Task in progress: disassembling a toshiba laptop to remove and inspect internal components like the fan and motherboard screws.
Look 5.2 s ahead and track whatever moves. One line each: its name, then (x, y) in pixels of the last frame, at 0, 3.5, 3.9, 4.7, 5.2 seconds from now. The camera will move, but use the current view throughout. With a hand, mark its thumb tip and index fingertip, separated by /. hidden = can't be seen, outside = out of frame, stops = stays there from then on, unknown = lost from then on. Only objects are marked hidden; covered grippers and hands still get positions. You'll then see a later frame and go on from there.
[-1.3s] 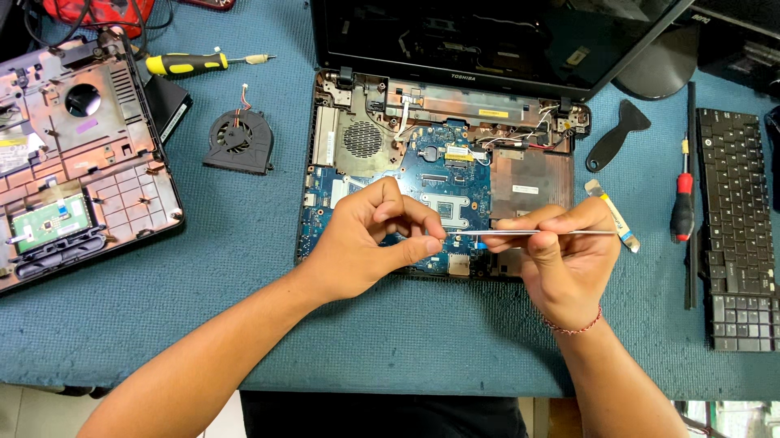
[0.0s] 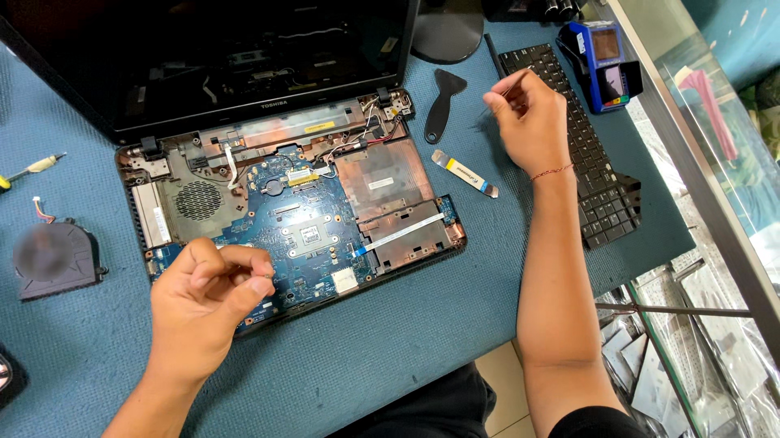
metal tweezers: hidden (470, 97) (466, 116) stops
red and black screwdriver: (499, 115) (499, 115) (515, 121) (366, 178) (282, 261)
left hand: (263, 283)/(210, 288) (76, 234)/(85, 236) (112, 236)/(91, 239) (161, 240)/(141, 226) (228, 264)/(223, 254)
right hand: (490, 95)/(495, 97) (462, 128)/(467, 92) (509, 135)/(520, 130) (404, 163)/(380, 166) (329, 238)/(302, 246)

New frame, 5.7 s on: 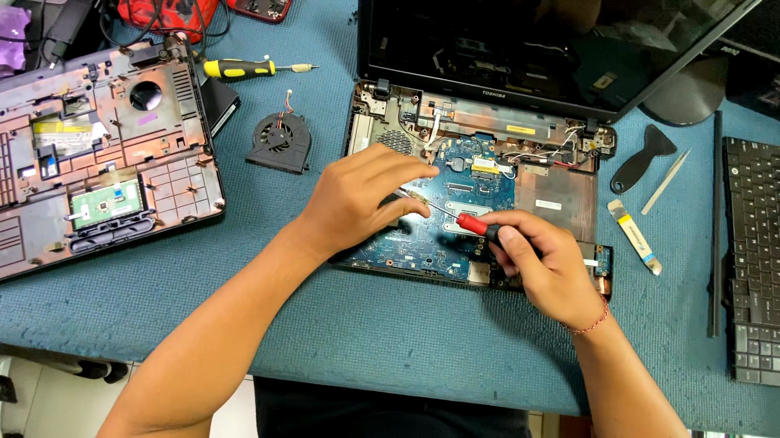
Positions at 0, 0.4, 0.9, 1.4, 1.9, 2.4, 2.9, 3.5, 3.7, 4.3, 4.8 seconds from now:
red and black screwdriver: (473, 224) (476, 229) (487, 224) (481, 222) (481, 210) stops
left hand: (433, 203)/(431, 182) (435, 216)/(432, 181) (423, 201)/(415, 192) (424, 197)/(409, 193) (411, 172)/(413, 175) (398, 162)/(397, 181) (406, 160)/(393, 163) (414, 174)/(406, 169) (400, 155)/(404, 158) (382, 139)/(392, 144) (413, 179)/(423, 172)
right hand: (506, 232)/(477, 227) (514, 230)/(479, 229) (527, 226)/(491, 227) (517, 231)/(489, 220) (510, 230)/(495, 208) (513, 230)/(494, 214) (517, 226)/(493, 212) stops

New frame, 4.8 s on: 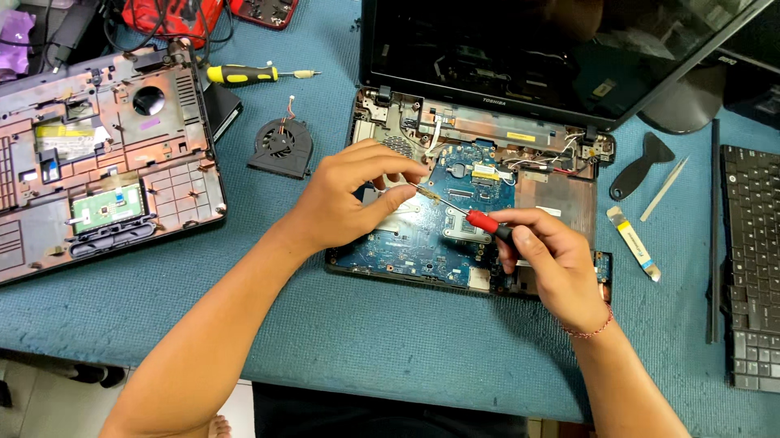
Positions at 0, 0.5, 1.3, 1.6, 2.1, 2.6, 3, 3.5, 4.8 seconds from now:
red and black screwdriver: (483, 221) (488, 226) (483, 227) (482, 217) (486, 215) (528, 204) (613, 163) (633, 106) (537, 76)
left hand: (417, 185)/(427, 178) (421, 202)/(426, 188) (425, 200)/(429, 186) (422, 189)/(428, 185) (422, 190)/(427, 180) (396, 158)/(407, 159) (394, 155)/(400, 150) (377, 139)/(381, 142) (379, 156)/(389, 143)
right hand: (522, 230)/(494, 219) (519, 239)/(500, 226) (522, 231)/(490, 224) (512, 237)/(497, 218) (515, 233)/(502, 214) (544, 223)/(547, 207) (612, 200)/(633, 184) (712, 87)/(686, 62) (569, 42)/(593, 39)

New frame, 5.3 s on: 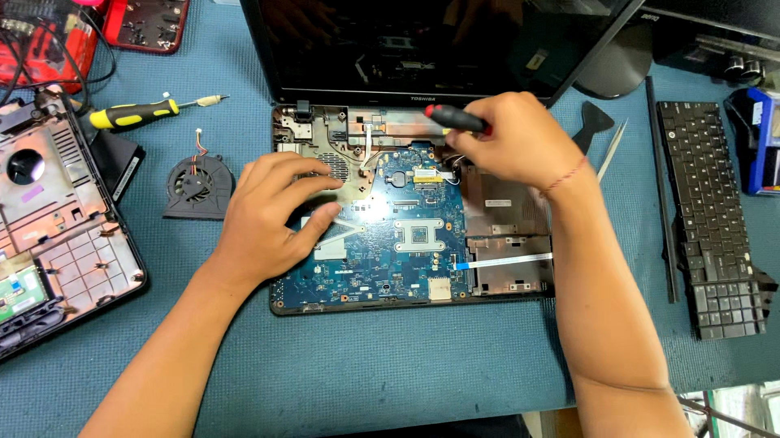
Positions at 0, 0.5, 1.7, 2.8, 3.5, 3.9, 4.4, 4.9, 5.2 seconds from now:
metal tweezers: (612, 150) (612, 150) (469, 139) (457, 157) (445, 161) (442, 160) (525, 135) (474, 189) (475, 196)
red and black screwdriver: (469, 124) (690, 88) (634, 172) stops
right hand: (463, 135)/(466, 137) (689, 92)/(684, 97) (472, 141)/(465, 134) (449, 168)/(448, 160) (439, 151)/(442, 160) (437, 151)/(442, 162) (519, 151)/(510, 139) (471, 194)/(465, 180) (468, 200)/(462, 186)

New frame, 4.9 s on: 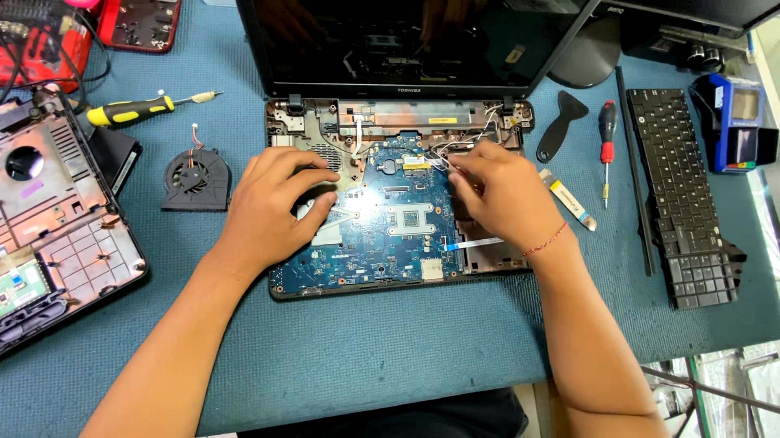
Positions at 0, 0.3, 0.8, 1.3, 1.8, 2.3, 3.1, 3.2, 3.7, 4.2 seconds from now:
metal tweezers: (458, 173) (460, 178) (451, 177) (437, 166) (434, 161) (434, 159) (442, 167) (440, 165) (434, 159) (440, 164)
right hand: (456, 178)/(450, 165) (453, 183)/(447, 170) (447, 182)/(444, 171) (442, 178)/(439, 170) (441, 171)/(439, 166) (440, 167)/(438, 163) (444, 176)/(440, 163) (443, 176)/(439, 165) (442, 170)/(443, 166) (447, 167)/(440, 164)

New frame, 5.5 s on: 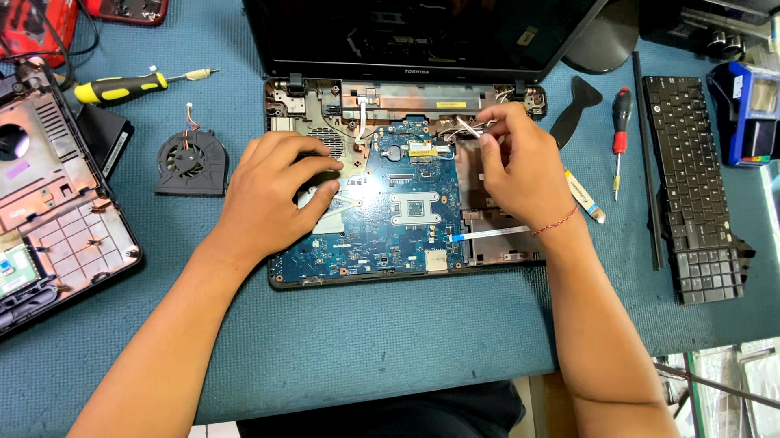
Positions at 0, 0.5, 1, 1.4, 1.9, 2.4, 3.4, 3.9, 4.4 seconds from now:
metal tweezers: (474, 133) (456, 154) (492, 131) (478, 150) (501, 140) (442, 145) (530, 98) (594, 159) (590, 147)
right hand: (488, 137)/(482, 121) (450, 165)/(447, 157) (470, 140)/(474, 137) (469, 156)/(467, 156) (484, 153)/(479, 144) (434, 150)/(432, 141) (544, 107)/(535, 103) (612, 130)/(619, 120) (614, 131)/(629, 134)

